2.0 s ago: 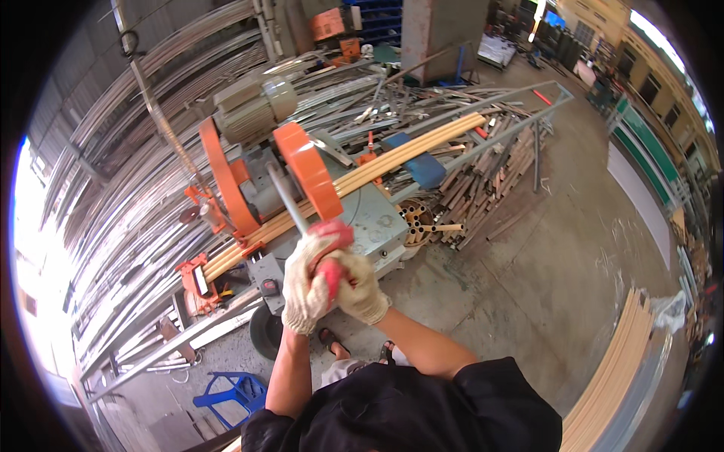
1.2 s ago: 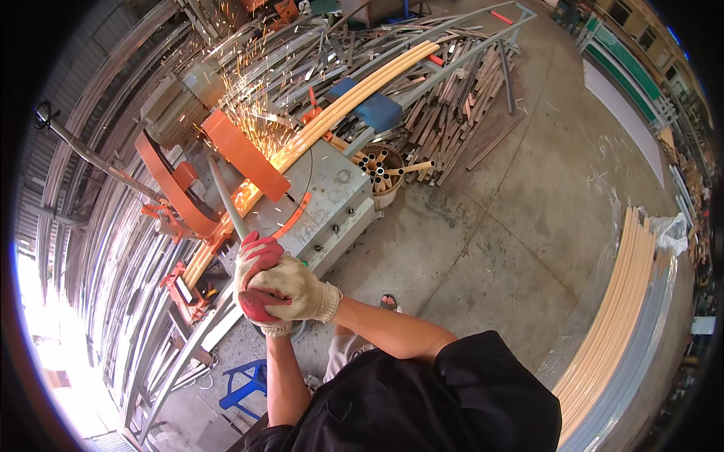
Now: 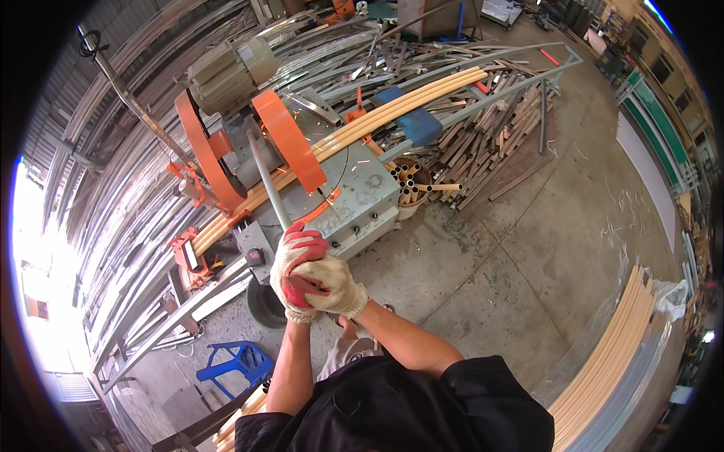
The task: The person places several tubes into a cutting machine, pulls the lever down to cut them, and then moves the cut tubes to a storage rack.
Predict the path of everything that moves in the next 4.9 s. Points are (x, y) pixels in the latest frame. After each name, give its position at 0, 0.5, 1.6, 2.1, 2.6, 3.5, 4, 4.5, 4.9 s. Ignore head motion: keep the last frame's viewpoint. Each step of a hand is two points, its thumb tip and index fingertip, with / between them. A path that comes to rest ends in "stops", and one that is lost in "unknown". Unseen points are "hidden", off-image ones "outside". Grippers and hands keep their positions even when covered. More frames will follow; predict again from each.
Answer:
orange chop saw head with lever: (259, 160) (260, 161) (267, 144) (219, 120) (231, 110) stops
bundle of short tan tubes: hidden hidden hidden (238, 208) (249, 210) (250, 215) (225, 256) (240, 350) (265, 325)
left hand: (324, 274)/(318, 250) (327, 271)/(328, 256) (283, 281)/(281, 256) (242, 273)/(234, 261) (221, 240)/(219, 226) (227, 243)/(226, 233) (213, 292)/(209, 283) (264, 398)/(256, 395) (276, 332)/(277, 334)
right hand: (299, 293)/(293, 273) (307, 296)/(301, 280) (319, 289)/(306, 275) outside outside (360, 263)/(372, 271) (396, 303)/(405, 304) (361, 276)/(368, 277) (396, 284)/(403, 284)

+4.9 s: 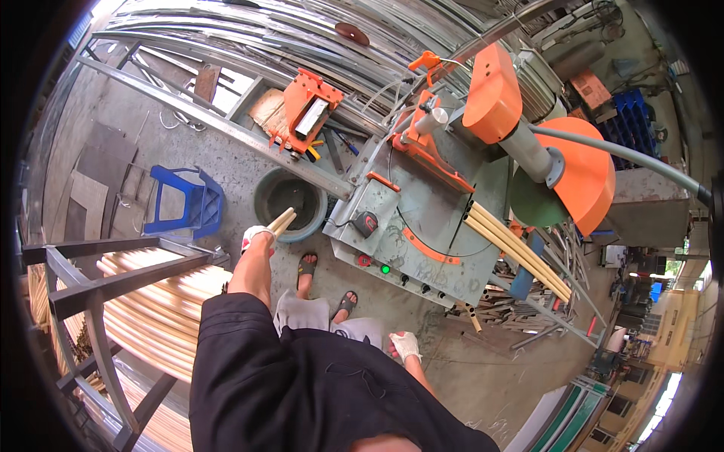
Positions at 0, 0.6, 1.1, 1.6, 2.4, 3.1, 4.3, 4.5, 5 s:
bundle of short tan tubes: (269, 233) (277, 266) (215, 383) (151, 307) (165, 301) hidden hidden hidden hidden
bundle of three tan tubes: (520, 251) (520, 251) (520, 251) (520, 251) (520, 251) (539, 258) (479, 207) (461, 193) (431, 181)
left hand: (265, 240)/(264, 243) (258, 274)/(255, 271) (267, 432)/(251, 429) (185, 291)/(182, 303) (197, 278)/(171, 281) (467, 246)/(484, 233) (424, 201)/(437, 193) (397, 183)/(406, 177) (354, 160)/(365, 145)
right hand: (389, 334)/(390, 338) (408, 327)/(410, 328) (386, 300)/(389, 300) (380, 277)/(384, 278) (377, 311)/(380, 317) (410, 365)/(407, 368) (377, 331)/(376, 332) (409, 313)/(405, 314) (469, 218)/(457, 221)

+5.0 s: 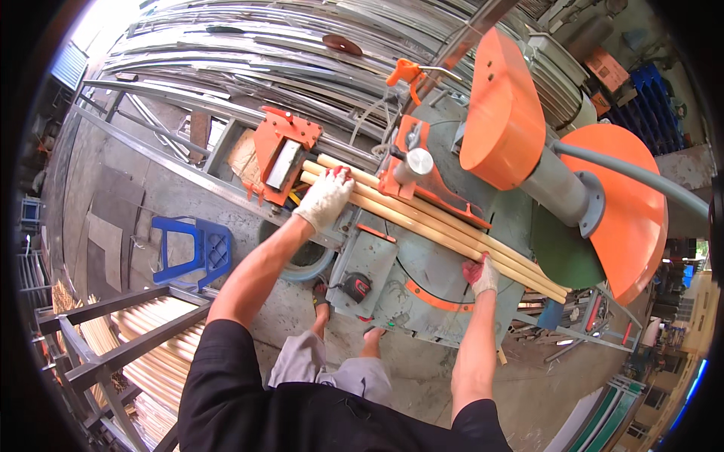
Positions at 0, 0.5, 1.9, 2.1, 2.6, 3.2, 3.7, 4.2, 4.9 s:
orange chop saw head with lever: (560, 181) (560, 181) (560, 181) (560, 181) (560, 181) (560, 181) (588, 209) (551, 305) (544, 295)
bundle of three tan tubes: (436, 228) (429, 224) (417, 219) (426, 217) (424, 220) (437, 219) (463, 220) stops
left hand: (347, 205)/(357, 185) (343, 191)/(353, 169) (340, 195)/(354, 178) (343, 184)/(358, 165) (339, 184)/(354, 167) (329, 183)/(346, 154) (285, 317)/(271, 286) outside/(480, 448) outside
right hand: (490, 250)/(477, 254) (489, 249)/(476, 259) (457, 284)/(449, 291) (409, 348)/(414, 353) (408, 344)/(414, 344) (464, 351)/(463, 347) unknown

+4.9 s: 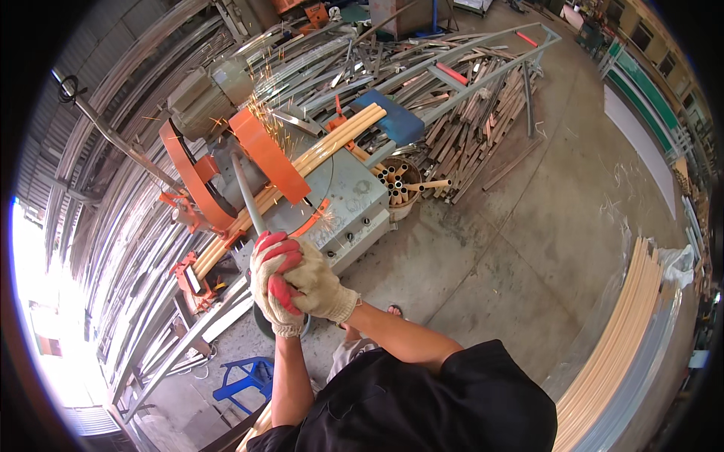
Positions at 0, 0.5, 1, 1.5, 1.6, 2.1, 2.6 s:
left hand: (284, 275)/(296, 257) (287, 281)/(295, 260) (296, 281)/(302, 262) (305, 285)/(306, 263) (307, 286)/(307, 263) (313, 287)/(314, 272) (321, 295)/(321, 276)
right hand: (278, 294)/(279, 282) (281, 300)/(278, 284) (288, 301)/(285, 285) (292, 303)/(287, 282) (293, 304)/(288, 283) (303, 308)/(296, 290) (307, 310)/(301, 295)

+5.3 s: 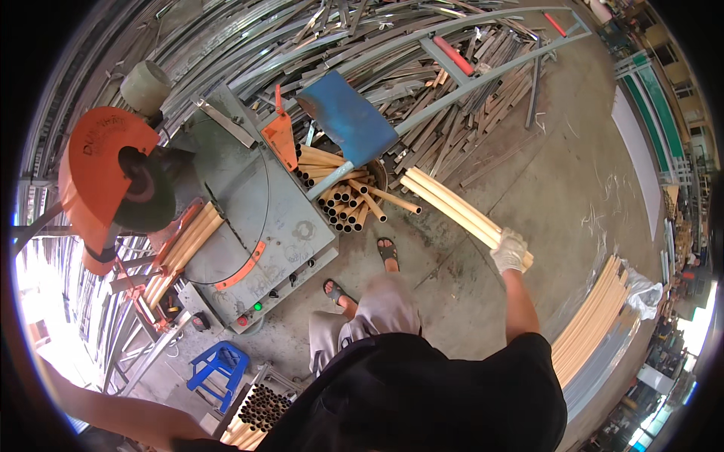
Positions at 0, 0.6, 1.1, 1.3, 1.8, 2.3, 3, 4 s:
bundle of short tan tubes: (464, 217) (421, 190) (399, 212) (390, 220) (384, 210) (389, 205) (377, 217) (349, 233)
bunch of short tan tubes: (355, 210) (355, 210) (350, 192) (339, 194) (339, 187) (345, 189) (346, 194) (338, 198)
right hand: (497, 249)/(504, 235) (434, 205)/(442, 204) (397, 211)/(400, 221) (387, 229)/(396, 219) (384, 213)/(386, 209) (385, 206)/(390, 203) (369, 209)/(375, 204) (348, 218)/(350, 224)

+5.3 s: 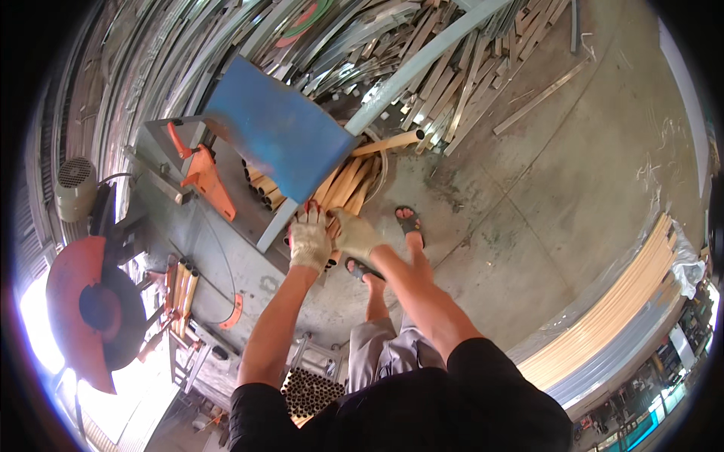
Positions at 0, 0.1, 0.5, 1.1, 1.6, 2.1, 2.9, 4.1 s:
bundle of three tan tubes: (182, 298) (182, 298) (182, 298) (182, 298) (182, 298) (182, 298) (198, 278) (259, 377)
bunch of short tan tubes: (315, 209) (317, 207) (309, 223) (310, 239) (310, 239) hidden hidden hidden
single short tan tube: (387, 144) (387, 144) (351, 188) hidden hidden hidden hidden hidden
left hand: (328, 229)/(320, 208) (327, 227)/(322, 206) (323, 224)/(317, 200) (330, 311)/(304, 294) (340, 387)/(333, 383) (218, 357)/(209, 354) (195, 303)/(185, 293) (279, 391)/(283, 391)
right hand: (332, 241)/(335, 214) (353, 220)/(355, 197) (329, 204)/(342, 174) (320, 213)/(344, 179) (393, 265)/(405, 261) (300, 304)/(305, 294) (299, 311)/(313, 305) (317, 306)/(323, 298)

